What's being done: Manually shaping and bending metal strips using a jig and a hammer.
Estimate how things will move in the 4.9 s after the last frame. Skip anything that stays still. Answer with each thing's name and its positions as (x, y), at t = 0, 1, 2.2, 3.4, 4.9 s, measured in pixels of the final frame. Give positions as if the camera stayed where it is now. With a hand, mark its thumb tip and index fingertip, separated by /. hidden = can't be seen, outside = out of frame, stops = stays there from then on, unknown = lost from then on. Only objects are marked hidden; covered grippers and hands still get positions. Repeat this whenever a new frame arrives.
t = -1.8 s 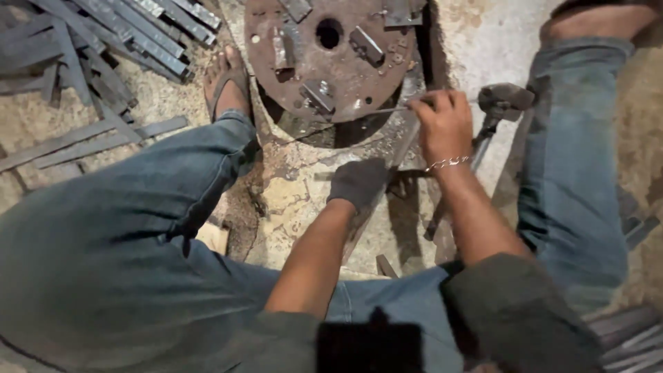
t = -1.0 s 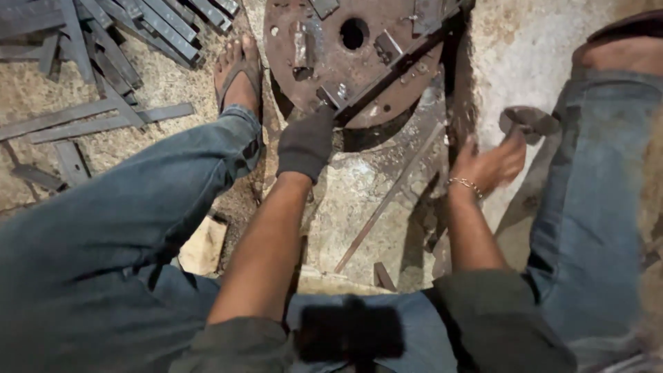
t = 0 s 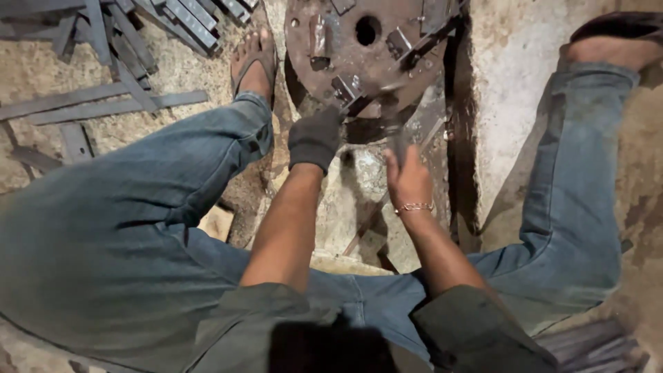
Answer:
flat grey metal strip: (399, 68) (390, 65) (393, 67) (395, 62) (389, 58)
metal-handled hammer: (398, 143) (395, 138) (412, 147) (390, 133) (394, 131)
left hand: (332, 119)/(333, 117) (338, 112)/(340, 105) (336, 119)/(338, 115) (341, 113)/(338, 109) (326, 125)/(324, 124)
right hand: (388, 155)/(405, 154) (391, 152)/(404, 152) (401, 167)/(416, 167) (387, 162)/(402, 158) (391, 154)/(408, 150)

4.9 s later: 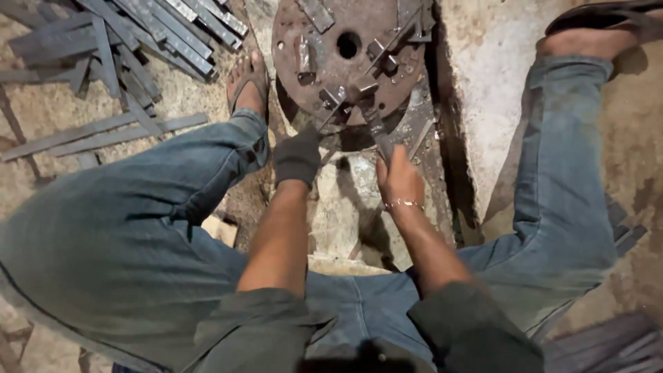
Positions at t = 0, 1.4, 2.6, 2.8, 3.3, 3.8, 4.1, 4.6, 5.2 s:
flat grey metal strip: (371, 67) (380, 64) (369, 65) (377, 69) (374, 79) (374, 81) (379, 80) (395, 73) (465, 110)
metal-handled hammer: (379, 137) (370, 145) (380, 142) (378, 136) (407, 150) (411, 177) (415, 176) (416, 176) (484, 141)
left hand: (315, 135)/(314, 135) (331, 119)/(325, 114) (314, 133)/(315, 130) (315, 137)/(316, 134) (336, 127)/(339, 145) (362, 139)/(378, 154) (363, 139)/(378, 155) (379, 149)/(379, 155) (412, 170)/(403, 165)
right hand: (380, 159)/(396, 155) (371, 170)/(387, 167) (375, 162)/(391, 160) (372, 153)/(389, 154) (397, 164)/(405, 173) (400, 175)/(396, 190) (402, 175)/(398, 190) (403, 175)/(399, 190) (457, 160)/(466, 170)

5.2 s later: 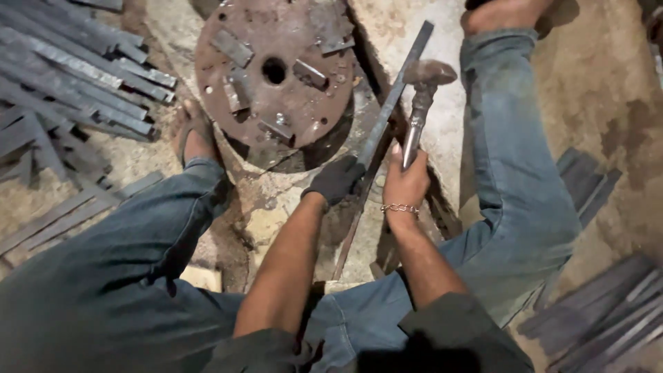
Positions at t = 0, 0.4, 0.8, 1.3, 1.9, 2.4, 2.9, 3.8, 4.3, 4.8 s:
flat grey metal strip: (394, 98) (397, 121) (396, 133) (416, 77) (418, 66) (402, 97) (393, 85) (409, 86) (432, 50) (423, 66)
metal-handled hammer: (415, 124) (424, 104) (431, 113) (423, 140) (425, 133) (425, 111) (432, 126) (425, 120) (437, 116) (432, 108)
left hand: (361, 168)/(354, 164) (379, 196)/(367, 202) (377, 206)/(367, 212) (402, 122)/(409, 147) (396, 118)/(408, 139) (378, 177)/(376, 182) (369, 149)/(389, 175) (385, 148)/(389, 176) (407, 129)/(406, 121) (401, 141)/(400, 163)
right hand: (396, 148)/(408, 155) (416, 124)/(433, 125) (420, 132)/(437, 135) (424, 150)/(417, 157) (415, 143)/(415, 152) (414, 127)/(428, 135) (417, 136)/(426, 146) (415, 135)/(428, 141) (422, 134)/(436, 138) (421, 131)/(436, 135)

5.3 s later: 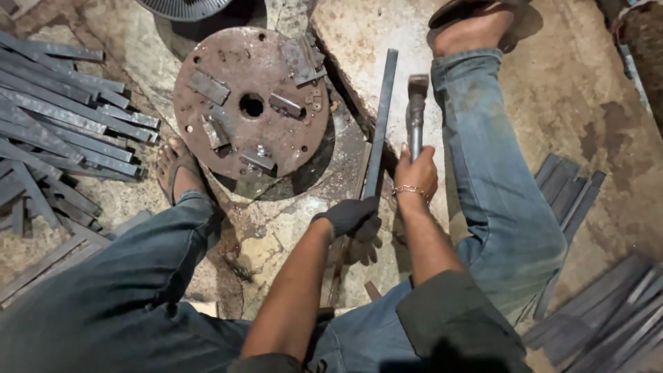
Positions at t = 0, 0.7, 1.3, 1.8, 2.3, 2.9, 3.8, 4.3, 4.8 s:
flat grey metal strip: (381, 124) (433, 121) (376, 111) (373, 115) (383, 114) (382, 115) (364, 117) (368, 114) (356, 108)
metal-handled hammer: (415, 130) (413, 151) (404, 146) (413, 132) (406, 129) (421, 108) (407, 158) (397, 160) (397, 160)
left hand: (376, 196)/(376, 221) (380, 128)/(378, 137) (359, 145)/(377, 173) (362, 163)/(380, 183) (366, 162)/(380, 187) (363, 170)/(377, 192) (364, 163)/(370, 170) (344, 156)/(360, 165) (338, 200)/(337, 186)
right hand: (405, 147)/(421, 152) (426, 126)/(435, 120) (404, 146)/(417, 141) (408, 154)/(420, 153) (401, 144)/(411, 156) (412, 130)/(415, 145) (400, 166)/(415, 164) (376, 162)/(379, 164) (372, 156)/(369, 170)

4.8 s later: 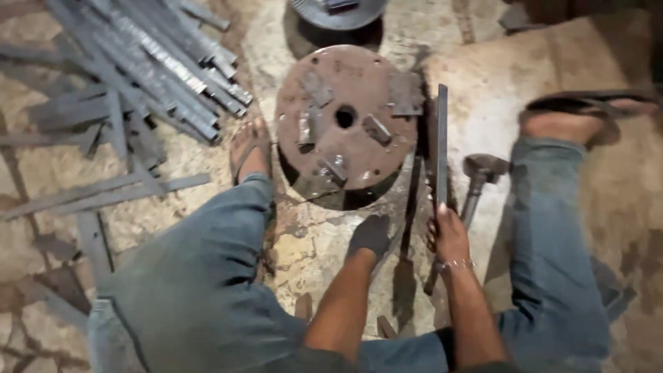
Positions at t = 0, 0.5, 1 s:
flat grey metal strip: (441, 155) (241, 84) hidden
left hand: (386, 232)/(386, 218) (321, 207)/(319, 191) (272, 169)/(259, 131)
right hand: (442, 206)/(432, 218) (285, 163)/(295, 160) (277, 210)/(280, 186)

